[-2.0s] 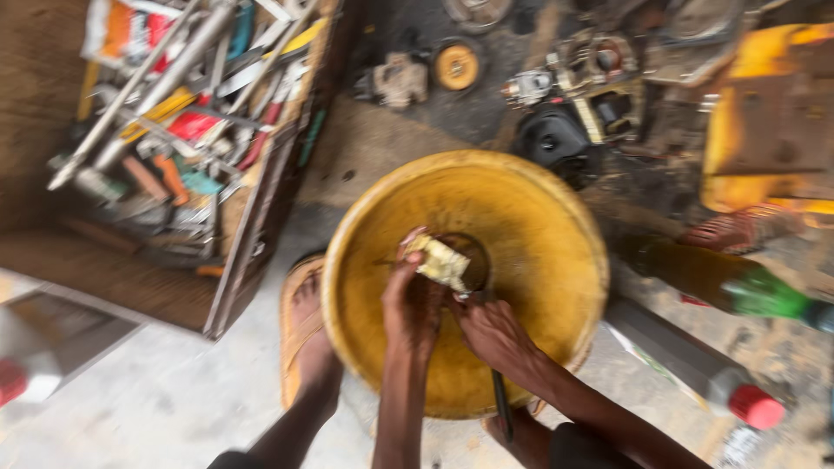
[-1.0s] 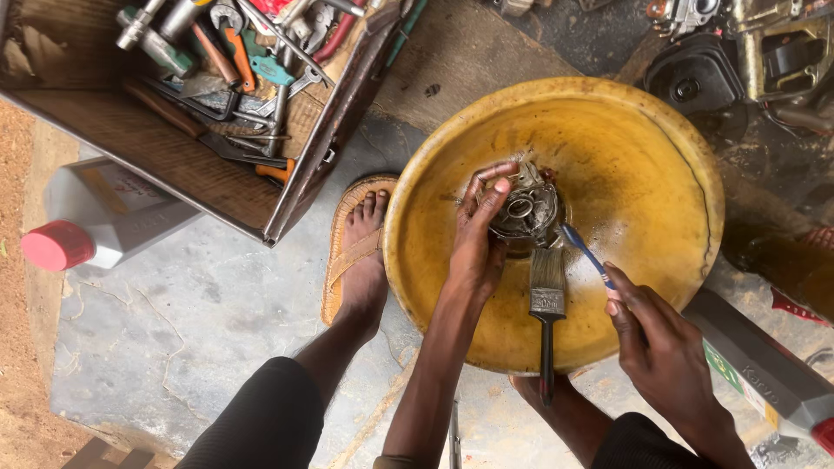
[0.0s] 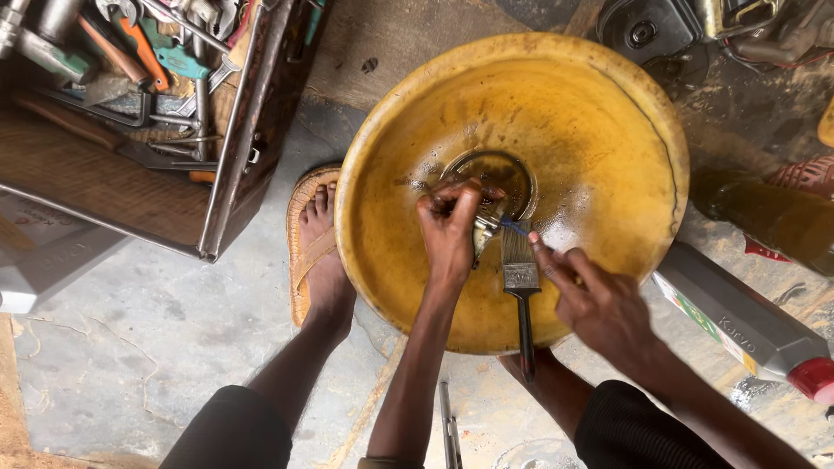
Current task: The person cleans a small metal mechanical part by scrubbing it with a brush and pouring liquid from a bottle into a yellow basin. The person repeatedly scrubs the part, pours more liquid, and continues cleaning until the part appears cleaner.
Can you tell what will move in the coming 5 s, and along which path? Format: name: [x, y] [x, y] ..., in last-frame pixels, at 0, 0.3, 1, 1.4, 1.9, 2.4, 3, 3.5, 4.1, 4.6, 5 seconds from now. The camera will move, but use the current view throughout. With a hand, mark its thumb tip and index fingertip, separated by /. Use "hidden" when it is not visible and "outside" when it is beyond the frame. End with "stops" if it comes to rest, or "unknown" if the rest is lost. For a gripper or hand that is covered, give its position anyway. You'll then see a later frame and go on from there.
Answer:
small metal engine housing: [485, 228] [481, 221] [463, 205] [471, 222] [480, 220] [468, 217] [487, 216] [515, 218] [520, 237] [528, 236] [543, 250]
blue and pink toothbrush: [532, 236] [519, 240] [506, 257] [519, 261] [509, 262] [543, 257] [510, 263] [529, 262] [572, 271] [573, 260] [569, 272]
left hand: [474, 192]/[479, 196] [466, 181]/[482, 183] [413, 175]/[434, 164] [437, 170]/[467, 179] [438, 171]/[460, 161] [428, 165]/[469, 174] [453, 186]/[480, 180] [469, 180]/[507, 181] [487, 179]/[532, 190] [494, 180]/[534, 199] [536, 196]/[547, 203]
right hand: [573, 275]/[540, 247] [571, 273]/[534, 246] [546, 310]/[516, 265] [580, 285]/[535, 270] [575, 279]/[522, 267] [596, 280]/[549, 260] [552, 301]/[525, 258] [576, 296]/[549, 267] [604, 292]/[580, 277] [624, 293]/[587, 269] [604, 305]/[573, 272]

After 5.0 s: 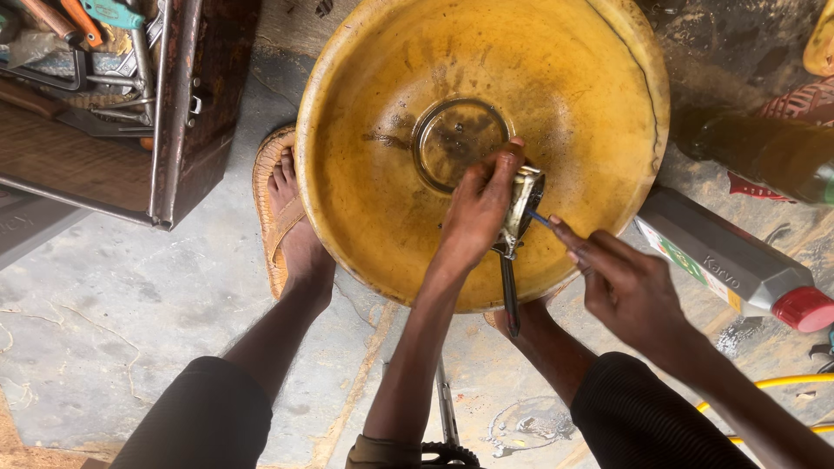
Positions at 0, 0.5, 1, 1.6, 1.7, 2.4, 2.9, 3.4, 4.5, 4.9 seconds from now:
small metal engine housing: [523, 206] [516, 213] [495, 189] [472, 173] [436, 148] [404, 151] [412, 138] [419, 169] [458, 181] [461, 180]
blue and pink toothbrush: [551, 225] [543, 225] [543, 218] [534, 211] [535, 180] [504, 197] hidden hidden [458, 233] [470, 215]
left hand: [508, 147]/[524, 156] [512, 154]/[515, 154] [501, 131]/[485, 142] [468, 117]/[473, 133] [406, 102]/[422, 92] [357, 151]/[379, 119] [371, 136]/[375, 113] [382, 148]/[399, 125] [426, 139]/[449, 137] [425, 148]/[444, 135]
right hand: [590, 255]/[554, 223] [593, 245]/[559, 226] [572, 246]/[542, 207] [555, 226]/[532, 192] [553, 203]/[537, 174] [566, 205]/[520, 176] [561, 194]/[548, 182] [548, 214]/[531, 193] [555, 247]/[514, 214] [569, 246]/[522, 208]

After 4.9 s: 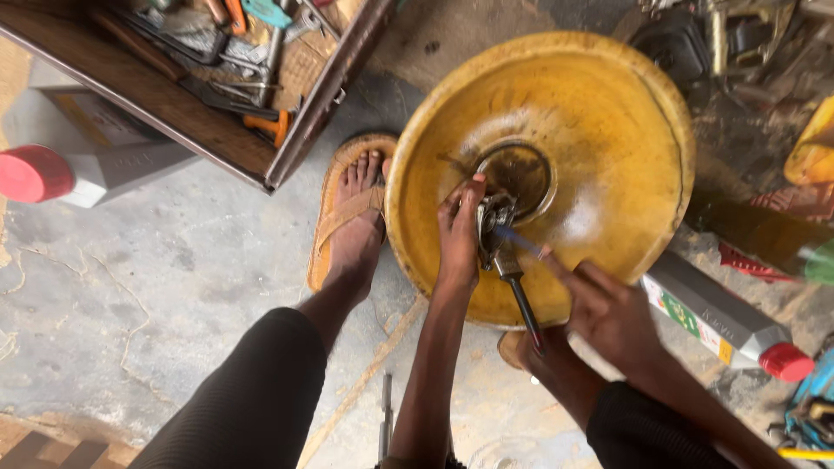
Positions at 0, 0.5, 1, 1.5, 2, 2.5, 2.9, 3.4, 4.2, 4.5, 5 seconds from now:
small metal engine housing: [495, 224] [487, 229] [494, 231] [467, 212] [472, 213] [476, 206] [477, 196] [484, 199] [488, 205] [490, 205] [496, 203]
blue and pink toothbrush: [536, 250] [530, 256] [541, 255] [541, 202] stops
green plastic bottle with blue cap: [771, 238] [771, 238] [771, 238] [771, 238] [771, 238] [757, 222] [702, 249] [679, 254] [680, 248] [685, 256] [673, 259]
left hand: [472, 188]/[486, 182] [454, 190]/[480, 193] [388, 217]/[399, 225] [384, 203]/[382, 191] [445, 177]/[463, 177] [441, 164]/[483, 170] [435, 161]/[478, 162] [450, 163]/[478, 166] [462, 167]/[468, 171] [470, 168]/[465, 169] [472, 167]/[492, 177]
right hand: [583, 302]/[550, 259] [575, 309]/[544, 256] [564, 288]/[550, 264] [555, 303]/[528, 266] [694, 240]/[726, 254] [721, 203]/[797, 239] [662, 257]/[733, 221] [653, 259]/[656, 214] [670, 262]/[658, 217] [671, 267]/[664, 223] [664, 274]/[655, 225]

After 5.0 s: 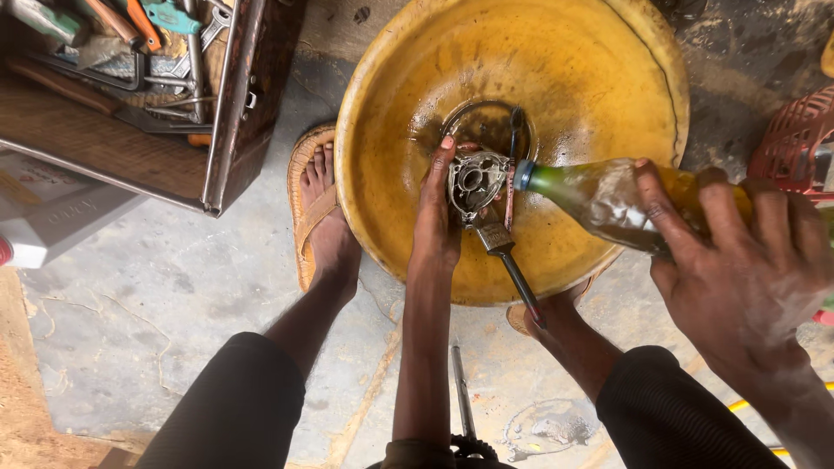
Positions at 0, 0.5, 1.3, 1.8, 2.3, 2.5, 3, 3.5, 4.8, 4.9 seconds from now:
small metal engine housing: [477, 182] [474, 185] [475, 191] [470, 187] [458, 192] [452, 190] [441, 190] [437, 188] stops
green plastic bottle with blue cap: [684, 214] [674, 223] [675, 221] [679, 231] [685, 247] [699, 243] [794, 198] [778, 159] [749, 140] [749, 140]
left hand: [441, 150]/[471, 153] [429, 155]/[461, 147] [448, 154]/[461, 150] [443, 150]/[449, 155] [437, 155]/[439, 161] [431, 155]/[434, 163] [416, 154]/[421, 155] [414, 150]/[423, 153] [440, 165]/[429, 155] [411, 161]/[411, 148]
right hand: [679, 230]/[658, 177] [666, 237]/[641, 195] [655, 237]/[629, 188] [672, 251]/[636, 200] [654, 271]/[615, 214] [662, 262]/[629, 203] [726, 226]/[811, 154] [715, 176]/[827, 151] [528, 298]/[500, 272] [503, 286]/[468, 270]

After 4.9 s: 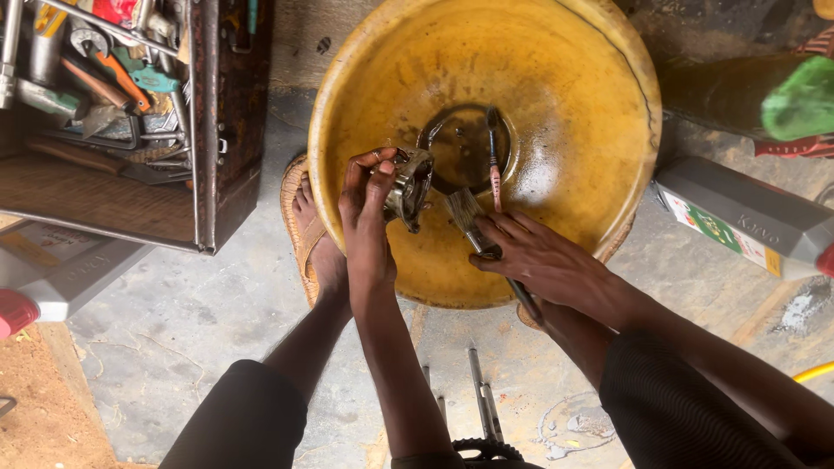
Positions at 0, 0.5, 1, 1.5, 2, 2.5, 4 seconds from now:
small metal engine housing: [409, 185] [380, 191] [420, 190] [445, 194] [452, 206] [464, 201] [467, 206]
black-handled paintbrush: [490, 251] [446, 222] [532, 238] [497, 256] [503, 268] [528, 250] [522, 267]
left hand: [382, 166]/[384, 153] [329, 182]/[373, 132] [385, 179]/[410, 158] [417, 186]/[443, 164] [417, 185]/[449, 160] [427, 197]/[451, 170] [434, 195]/[458, 169]
right hand: [503, 276]/[465, 264] [442, 206]/[434, 186] [497, 229]/[485, 204] [466, 241]/[449, 232] [479, 245]/[458, 220] [497, 245]/[477, 233] [509, 252]/[481, 223]

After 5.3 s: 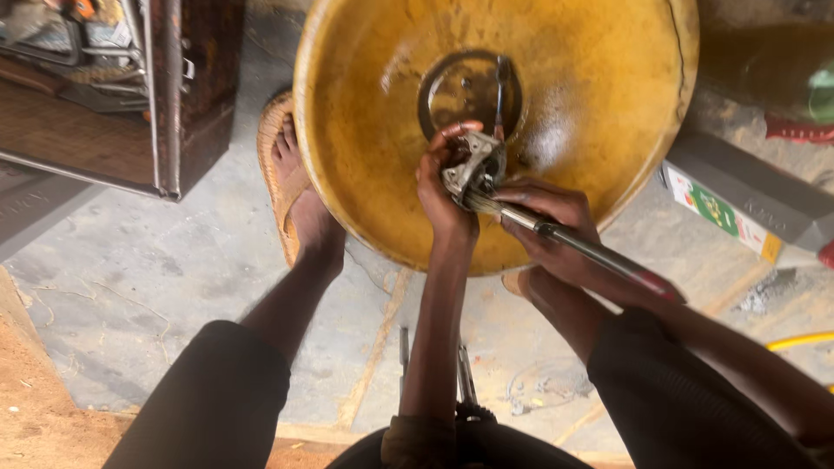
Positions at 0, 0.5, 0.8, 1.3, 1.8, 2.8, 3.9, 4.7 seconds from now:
small metal engine housing: [474, 168] [493, 191] [492, 179] [494, 189] [481, 187] [406, 172] [439, 150] [471, 169]
black-handled paintbrush: [555, 231] [556, 227] [557, 246] [540, 246] [592, 219] [519, 211] [476, 227] [514, 219]
left hand: [427, 165]/[462, 143] [451, 157]/[488, 141] [453, 161]/[482, 138] [453, 165]/[484, 143] [446, 165]/[471, 141] [362, 158]/[384, 128] [406, 130]/[436, 122] [428, 141]/[461, 131]
right hand: [497, 236]/[487, 210] [534, 212]/[523, 174] [547, 220]/[538, 178] [530, 217]/[518, 182] [558, 184]/[556, 158] [510, 202]/[492, 168] [462, 212]/[446, 184] [494, 195]/[476, 164]

